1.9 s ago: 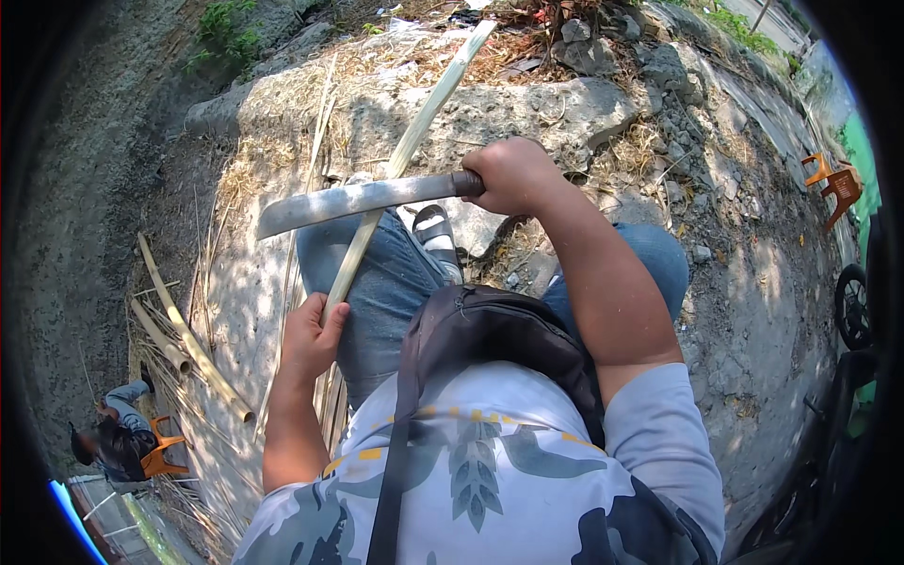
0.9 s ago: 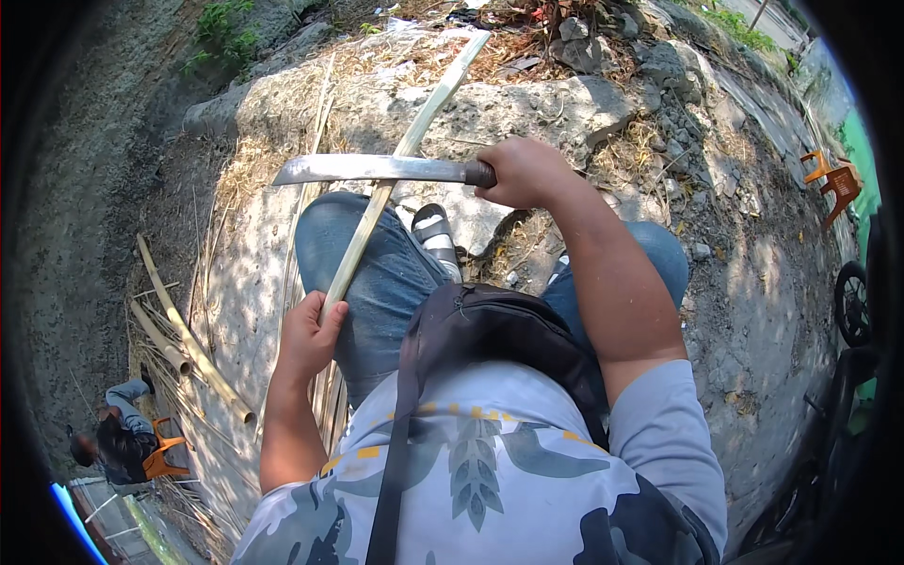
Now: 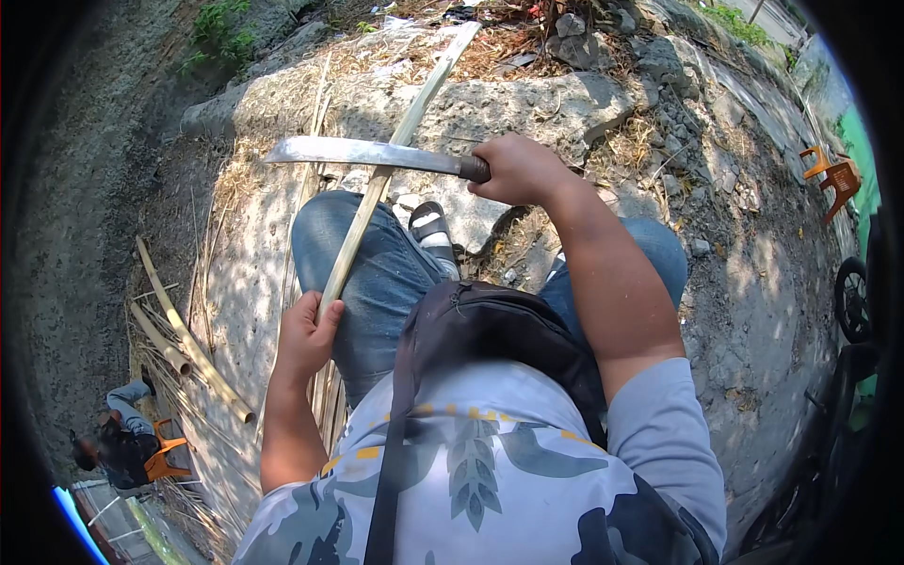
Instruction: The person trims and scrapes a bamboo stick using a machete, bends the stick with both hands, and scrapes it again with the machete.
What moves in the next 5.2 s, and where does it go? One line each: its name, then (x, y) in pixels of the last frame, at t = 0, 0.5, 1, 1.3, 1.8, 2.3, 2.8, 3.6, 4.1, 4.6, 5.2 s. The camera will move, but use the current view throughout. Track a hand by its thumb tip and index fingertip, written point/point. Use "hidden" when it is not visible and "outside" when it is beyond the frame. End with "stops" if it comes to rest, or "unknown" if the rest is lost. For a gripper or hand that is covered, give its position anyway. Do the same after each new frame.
machete with dark handle: (384, 154) (398, 131) (388, 142) (375, 169) (378, 169) (370, 191) (368, 197) (381, 154) (370, 195) (371, 192) (375, 189)

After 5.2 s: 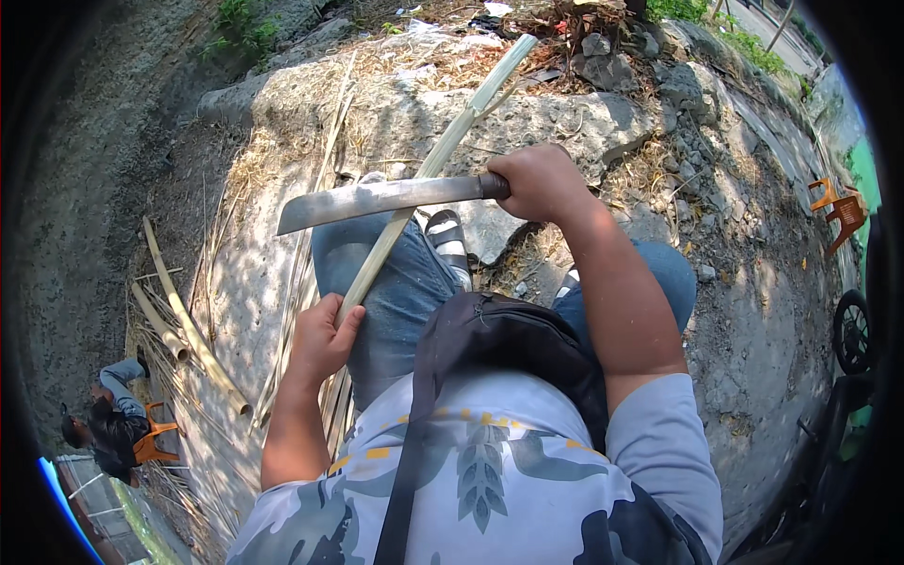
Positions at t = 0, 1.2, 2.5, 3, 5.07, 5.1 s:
machete with dark handle: (398, 194) (402, 186) (424, 171) (451, 171) (504, 105) (494, 118)
long pale bamboo strip: (421, 182) (422, 192) (430, 187) (429, 185) (462, 136) (464, 137)
left hand: (361, 308)/(348, 320) (367, 310)/(353, 319) (354, 314)/(344, 323) (346, 309)/(342, 324) (353, 247)/(336, 269) (353, 250)/(336, 271)
right hand: (506, 190)/(505, 182) (509, 185)/(513, 177) (538, 182)/(534, 170) (557, 184)/(560, 172) (587, 167)/(594, 160) (583, 171)/(590, 164)

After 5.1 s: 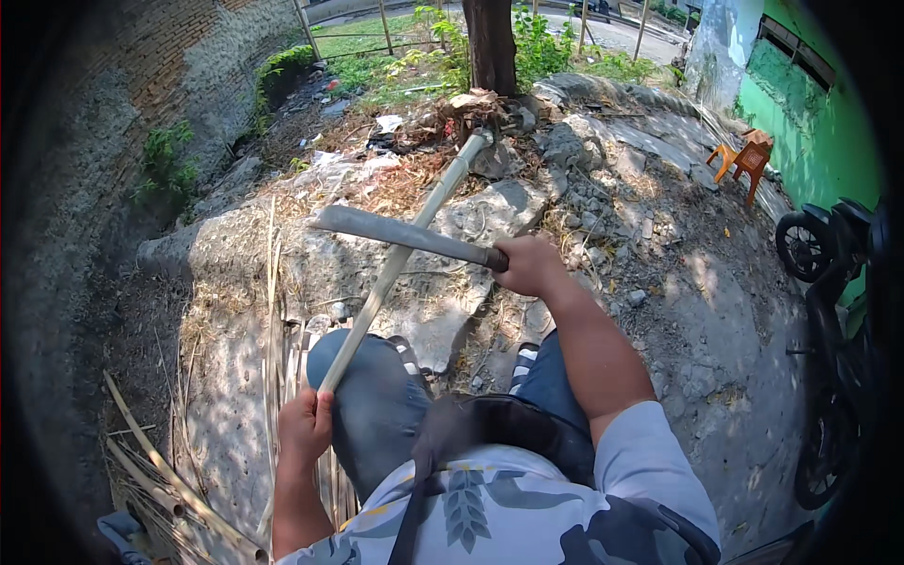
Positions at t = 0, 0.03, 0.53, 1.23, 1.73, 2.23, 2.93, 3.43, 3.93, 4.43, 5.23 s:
machete with dark handle: (415, 237) (410, 252) (403, 250) (386, 292) (427, 220) (432, 210) (442, 199) (395, 301) (406, 273) (452, 199) (455, 198)
long pale bamboo strip: (388, 275) (390, 276) (387, 294) (379, 291) (383, 289) (382, 288) (381, 285) (381, 288) (381, 285) (389, 288) (395, 290)
left hand: (326, 391)/(316, 412) (327, 393)/(317, 414) (333, 411)/(319, 433) (330, 414)/(319, 431) (330, 410)/(320, 429) (329, 409)/(318, 429) (330, 408)/(322, 427) (327, 409)/(318, 427) stops
right hand: (496, 267)/(501, 259) (494, 272)/(498, 263) (488, 274)/(487, 265) (476, 292)/(477, 282) (498, 267)/(501, 257) (501, 260)/(503, 251) (504, 256)/(507, 249) (488, 290)/(484, 281) (496, 282)/(496, 273) (515, 257)/(517, 249) (518, 257)/(516, 249)

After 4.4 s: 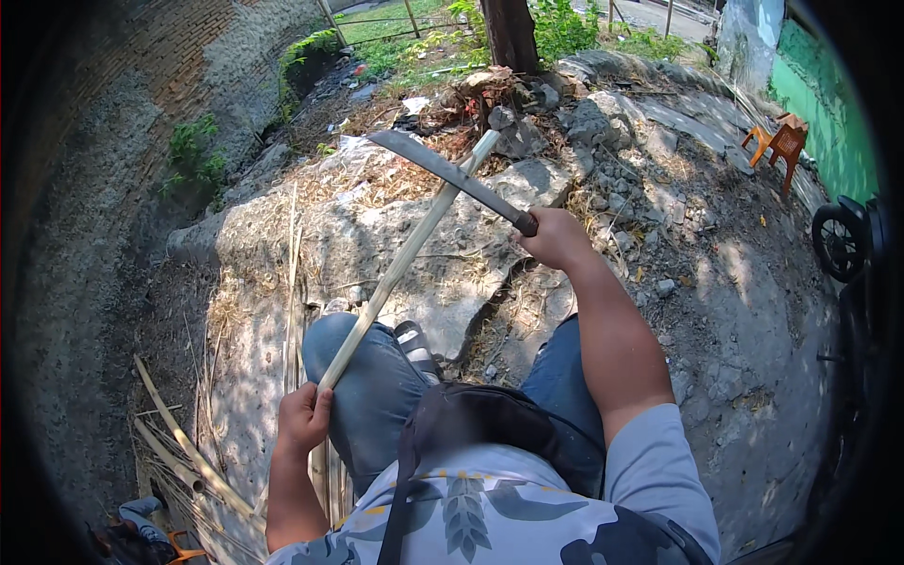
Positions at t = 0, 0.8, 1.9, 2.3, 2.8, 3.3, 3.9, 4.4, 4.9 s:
machete with dark handle: (458, 178) (460, 177) (422, 243) (481, 158) (412, 252) (440, 209) (490, 166) (397, 274) (427, 215)
right hand: (525, 238)/(529, 230) (529, 239)/(527, 230) (520, 255)/(513, 245) (537, 232)/(539, 221) (510, 258)/(503, 246) (522, 247)/(519, 236) (538, 229)/(544, 222) (492, 267)/(488, 257) (513, 249)/(511, 238)

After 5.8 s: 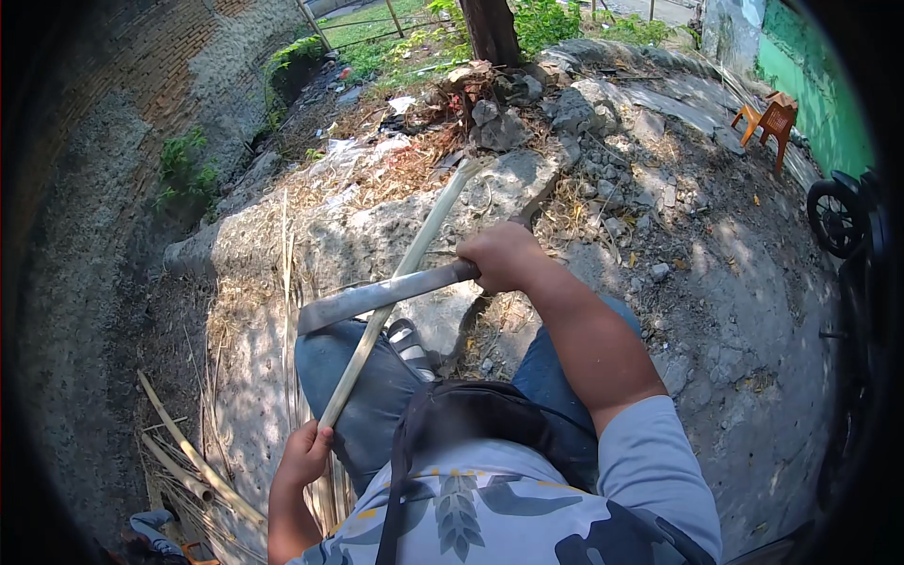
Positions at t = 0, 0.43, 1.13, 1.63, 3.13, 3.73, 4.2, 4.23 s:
machete with dark handle: (391, 290) (570, 158) (382, 286) (426, 196) (392, 260) (440, 193) (415, 203) (438, 168)
long pale bamboo strip: (387, 304) (386, 290) (391, 288) (398, 292) (394, 291) (396, 291) stops
left hand: (330, 426)/(332, 440) (331, 425)/(334, 438) (320, 416)/(333, 432) (325, 411)/(332, 425) (321, 402)/(329, 422) (324, 405)/(330, 422) stops
right hand: (487, 268)/(479, 259) (554, 203)/(563, 205) (479, 269)/(473, 261) (504, 244)/(502, 233) (487, 271)/(478, 263) (516, 240)/(512, 228) (505, 243)/(501, 234) (511, 234)/(508, 224)

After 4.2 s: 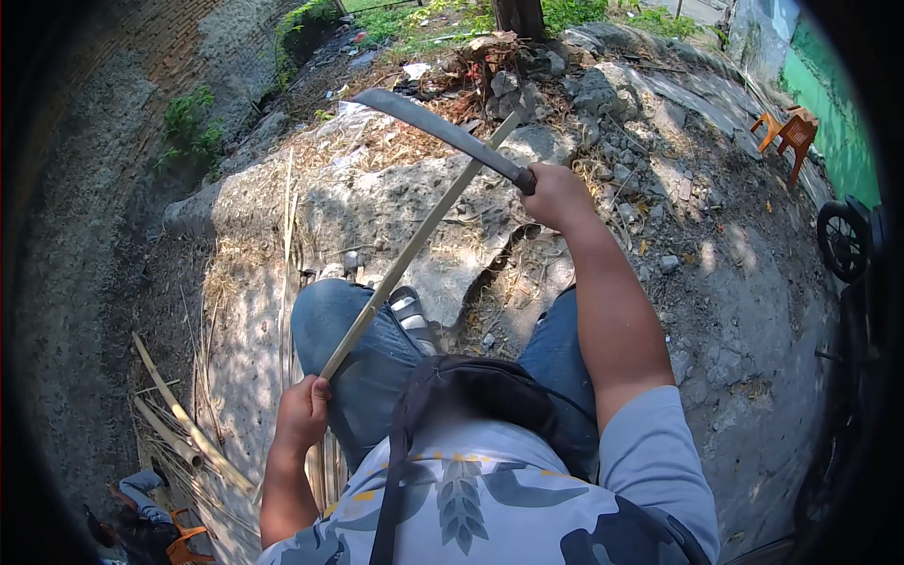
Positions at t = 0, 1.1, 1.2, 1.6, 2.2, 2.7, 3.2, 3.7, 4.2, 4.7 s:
machete with dark handle: (452, 134) (449, 161) (415, 214) (528, 105) (434, 132) (452, 129) (364, 266) (367, 284) (448, 164) (403, 206)
long pale bamboo strip: (405, 256) (396, 251) (396, 251) (400, 253) (396, 247) (377, 242) (378, 250) (381, 258) (392, 266) (391, 256)
right hand: (524, 207)/(521, 197) (533, 211)/(537, 201) (511, 232)/(512, 222) (543, 178)/(558, 175) (515, 191)/(529, 177) (509, 197)/(521, 192) (468, 266)/(462, 257) (468, 273)/(461, 265) (513, 218)/(520, 207) (485, 220)/(500, 205)

